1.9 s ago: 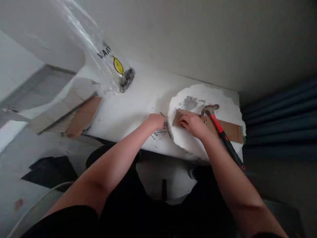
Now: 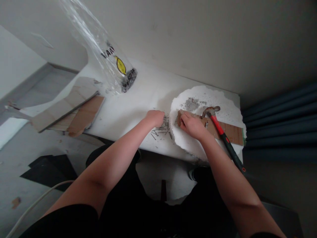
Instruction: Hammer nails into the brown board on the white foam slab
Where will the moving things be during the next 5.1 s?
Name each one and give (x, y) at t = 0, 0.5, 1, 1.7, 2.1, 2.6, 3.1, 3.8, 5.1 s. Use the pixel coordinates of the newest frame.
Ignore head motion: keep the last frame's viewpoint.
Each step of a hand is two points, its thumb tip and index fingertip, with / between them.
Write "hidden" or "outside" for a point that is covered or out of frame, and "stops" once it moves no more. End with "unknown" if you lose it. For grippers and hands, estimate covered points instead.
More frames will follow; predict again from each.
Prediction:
small steel nail: hidden hidden hidden hidden hidden (163, 121) (182, 114) (178, 118) (179, 119)
left hand: (162, 119)/(162, 119) (178, 125)/(181, 118) (180, 126)/(182, 120) (178, 122)/(178, 124) (182, 119)/(181, 119) (160, 121)/(161, 122) (181, 120)/(181, 119) (179, 121)/(178, 121) (179, 122)/(178, 122)
right hand: (182, 122)/(181, 122) (181, 123)/(180, 123) (186, 121)/(187, 123) (183, 117)/(185, 122) (183, 117)/(184, 122) (182, 118)/(184, 120) (187, 114)/(187, 117) (218, 123)/(220, 121) (221, 124)/(224, 122)

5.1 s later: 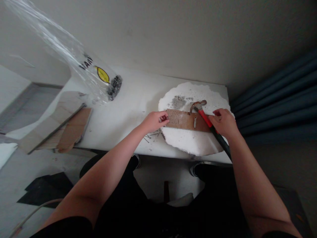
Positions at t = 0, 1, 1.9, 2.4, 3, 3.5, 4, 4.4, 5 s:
claw hammer with red and black handle: (211, 125) (210, 121) (192, 122) (194, 124) (192, 126) (192, 126) (191, 125) (194, 123) (189, 126)
right hand: (210, 117)/(212, 115) (210, 122)/(214, 121) (197, 128)/(193, 131) (198, 129)/(193, 127) (197, 131)/(192, 129) (196, 133)/(191, 129) (195, 132)/(190, 130) (199, 130)/(193, 128) (193, 133)/(188, 130)

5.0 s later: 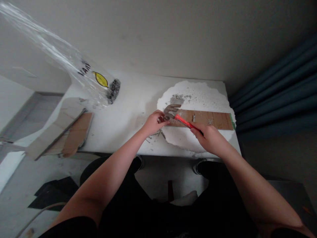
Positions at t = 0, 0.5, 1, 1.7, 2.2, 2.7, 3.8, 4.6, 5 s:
claw hammer with red and black handle: (187, 124) (185, 126) (190, 123) (198, 118) (198, 118) (198, 118) (198, 118) (191, 121) (191, 121)
small steel nail: hidden hidden hidden (153, 125) (159, 113) (168, 118) stops
left hand: (169, 122)/(165, 120) (157, 119)/(160, 115) (151, 119)/(152, 118) (153, 130)/(151, 130) (159, 114)/(160, 113) (169, 119)/(169, 118) (169, 120)/(169, 119) (169, 121)/(166, 110) (169, 121)/(167, 111)
right hand: (192, 130)/(187, 128) (191, 132)/(186, 130) (194, 129)/(190, 128) (199, 123)/(196, 120) (199, 123)/(196, 120) (199, 123)/(196, 121) (200, 122)/(197, 120) (195, 128)/(191, 124) (196, 128)/(191, 124)

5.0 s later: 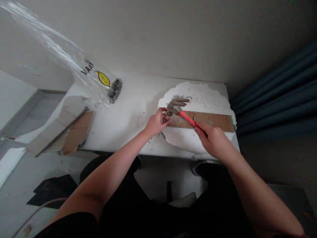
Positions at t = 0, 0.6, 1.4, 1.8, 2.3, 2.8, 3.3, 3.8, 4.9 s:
small steel nail: hidden hidden hidden hidden hidden hidden hidden (158, 127) (169, 117)
left hand: (169, 122)/(167, 111) (169, 123)/(168, 111) (164, 121)/(166, 116) (159, 118)/(162, 110) (151, 121)/(153, 119) (154, 130)/(154, 131) (158, 131)/(160, 128) (158, 130)/(158, 129) (170, 119)/(170, 118)

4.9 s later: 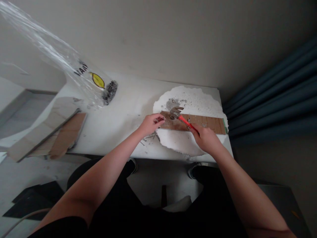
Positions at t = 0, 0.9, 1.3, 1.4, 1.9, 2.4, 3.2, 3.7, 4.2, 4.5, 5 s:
left hand: (164, 122)/(165, 121) (166, 123)/(167, 122) (166, 123)/(166, 123) (166, 124)/(165, 123) (166, 124)/(163, 113) stops

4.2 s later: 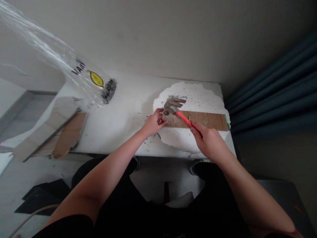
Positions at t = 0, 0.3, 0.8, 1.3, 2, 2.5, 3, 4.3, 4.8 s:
claw hammer with red and black handle: (187, 121) (189, 121) (187, 121) (186, 125) (184, 127) (189, 123) (195, 122) stops
small steel nail: hidden hidden hidden hidden hidden (153, 128) (157, 114) (168, 119) (168, 119)
left hand: (166, 123)/(165, 112) (166, 123)/(165, 112) (165, 124)/(165, 111) (154, 117)/(154, 111) (148, 127)/(148, 125) (150, 132)/(151, 131) (157, 116)/(157, 114) (169, 119)/(167, 121) (169, 120)/(167, 121)
right hand: (191, 129)/(188, 124) (192, 129)/(189, 123) (191, 130)/(188, 124) (190, 132)/(187, 126) (188, 133)/(186, 129) (192, 129)/(189, 125) (196, 126)/(194, 123) stops

